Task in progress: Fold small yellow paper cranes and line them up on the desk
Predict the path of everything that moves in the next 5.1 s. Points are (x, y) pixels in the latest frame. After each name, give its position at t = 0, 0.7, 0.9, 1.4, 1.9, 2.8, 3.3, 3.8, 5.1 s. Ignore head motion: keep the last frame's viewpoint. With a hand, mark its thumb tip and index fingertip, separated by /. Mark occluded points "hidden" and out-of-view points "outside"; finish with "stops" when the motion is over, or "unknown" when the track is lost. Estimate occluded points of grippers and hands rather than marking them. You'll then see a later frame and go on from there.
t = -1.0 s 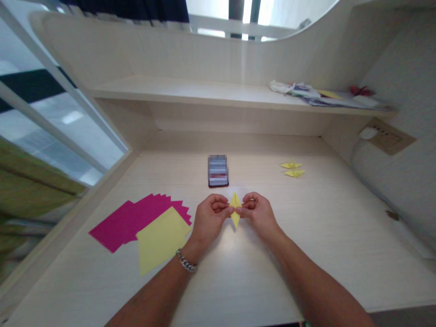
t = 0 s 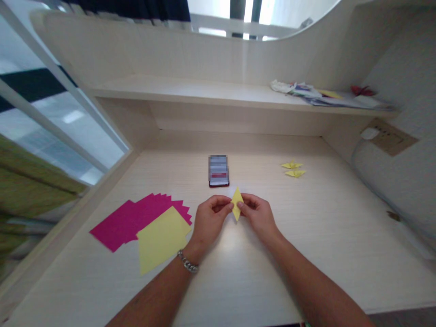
partly folded yellow paper crane: (237, 204) (235, 206) (236, 209) (235, 210) (233, 209) (235, 207) (235, 207) (235, 211) (236, 215)
right hand: (238, 204)/(236, 197) (240, 205)/(239, 204) (238, 206)/(240, 203) (236, 209)/(244, 204) (234, 212)/(236, 213) (239, 205)/(237, 201) (239, 206)/(237, 201) (236, 209)/(235, 205) (238, 209)/(239, 207)

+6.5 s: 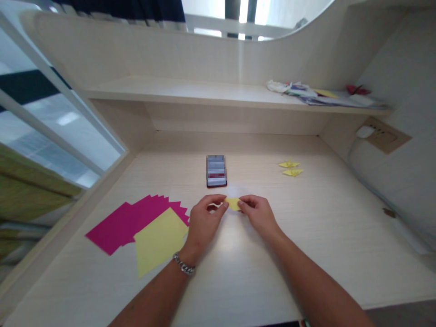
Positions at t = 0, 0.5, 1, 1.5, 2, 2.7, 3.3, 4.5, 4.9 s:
partly folded yellow paper crane: (233, 203) (232, 215) (232, 217) (234, 214) (232, 217) (231, 215) (233, 211) (232, 207) (232, 215)
left hand: (227, 204)/(225, 198) (232, 210)/(233, 209) (230, 211)/(232, 211) (233, 212)/(232, 209) (231, 211)/(231, 209) (229, 208)/(229, 200) (234, 213)/(229, 196) (231, 207)/(230, 203) (232, 211)/(233, 210)
right hand: (238, 202)/(236, 203) (235, 211)/(232, 209) (234, 214)/(232, 209) (236, 210)/(233, 209) (235, 211)/(233, 213) (233, 209)/(234, 214) (236, 206)/(237, 209) (236, 207)/(235, 205) (235, 212)/(233, 210)

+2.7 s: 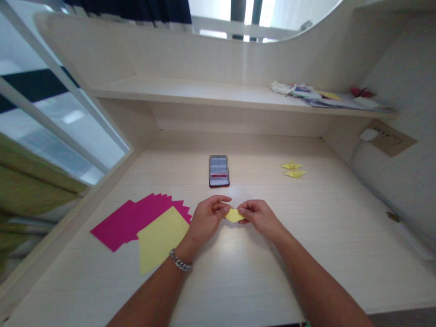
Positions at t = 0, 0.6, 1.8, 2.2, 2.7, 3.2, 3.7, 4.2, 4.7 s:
partly folded yellow paper crane: (234, 215) (236, 211) (235, 207) (234, 215) (236, 216) (235, 217) (236, 217) (231, 201) (235, 207)
left hand: (231, 208)/(231, 200) (237, 213)/(232, 196) (233, 207)/(233, 203) (234, 211)/(236, 210) (232, 213)/(235, 213) (234, 211)/(235, 210) (234, 212)/(230, 206) (227, 203)/(227, 196) (229, 206)/(228, 198)
right hand: (236, 209)/(236, 214) (238, 206)/(239, 209) (239, 207)/(237, 205) (237, 212)/(235, 211) (237, 210)/(236, 211) (236, 212)/(237, 211) (237, 213)/(239, 208) (237, 205)/(232, 200) (239, 204)/(237, 205)

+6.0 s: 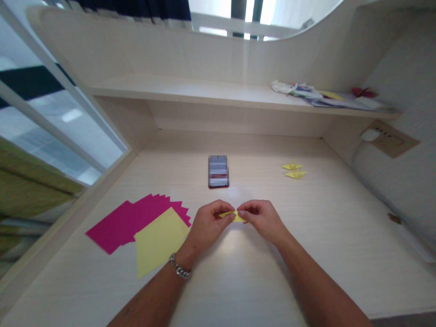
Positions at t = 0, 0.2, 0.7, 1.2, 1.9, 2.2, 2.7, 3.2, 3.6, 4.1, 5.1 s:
partly folded yellow paper crane: (237, 217) (237, 216) (235, 218) (237, 220) (237, 201) (234, 201) (233, 202) (234, 200) (239, 196) (238, 201) (234, 206)
left hand: (234, 214)/(235, 213) (235, 215)/(235, 211) (234, 212)/(235, 211) (233, 214)/(231, 209) (234, 207)/(231, 205) (233, 207)/(232, 206) (231, 207)/(232, 207) (234, 209)/(235, 205) (238, 212)/(244, 205) (235, 208)/(238, 205) (232, 206)/(227, 198)
right hand: (238, 214)/(236, 213) (240, 214)/(236, 214) (238, 213)/(236, 213) (240, 215)/(238, 208) (244, 202)/(241, 197) (241, 204)/(238, 202) (238, 208)/(237, 207) (239, 209)/(235, 204) (240, 203)/(240, 200) (240, 204)/(239, 200) (236, 207)/(235, 206)

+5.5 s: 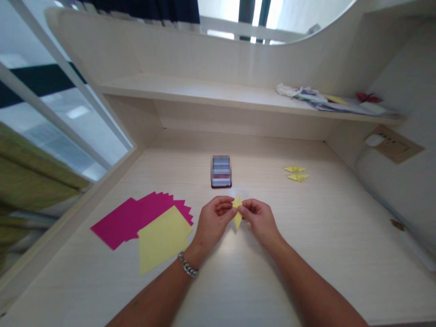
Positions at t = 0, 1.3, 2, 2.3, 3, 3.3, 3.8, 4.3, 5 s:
partly folded yellow paper crane: (238, 213) (237, 217) (234, 214) (238, 207) (236, 204) (238, 205) (238, 208) (238, 215) (238, 216)
left hand: (237, 209)/(233, 201) (239, 213)/(230, 204) (236, 208)/(231, 200) (235, 209)/(231, 199) (236, 206)/(231, 203) (237, 207)/(232, 205) (238, 210)/(235, 204) (238, 215)/(237, 212) (238, 214)/(238, 211)
right hand: (239, 207)/(239, 209) (237, 209)/(238, 210) (234, 218)/(237, 217) (244, 204)/(248, 199) (238, 207)/(241, 206) (240, 206)/(242, 206) (240, 209)/(240, 206) (241, 216)/(240, 211) (241, 216)/(242, 211)

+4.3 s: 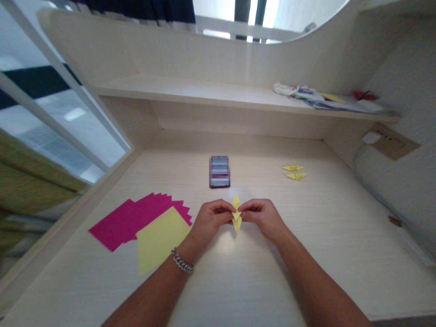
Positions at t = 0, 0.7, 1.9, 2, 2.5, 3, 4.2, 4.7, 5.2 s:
partly folded yellow paper crane: (236, 214) (237, 215) (238, 206) (239, 207) (237, 213) (237, 217) (233, 219) (235, 210) (233, 206)
left hand: (237, 215)/(235, 211) (237, 213)/(236, 210) (235, 209)/(235, 207) (236, 210)/(236, 207) (237, 212)/(236, 208) (236, 214)/(237, 211) (234, 210)/(232, 202) (236, 213)/(238, 215) (231, 205)/(226, 196)

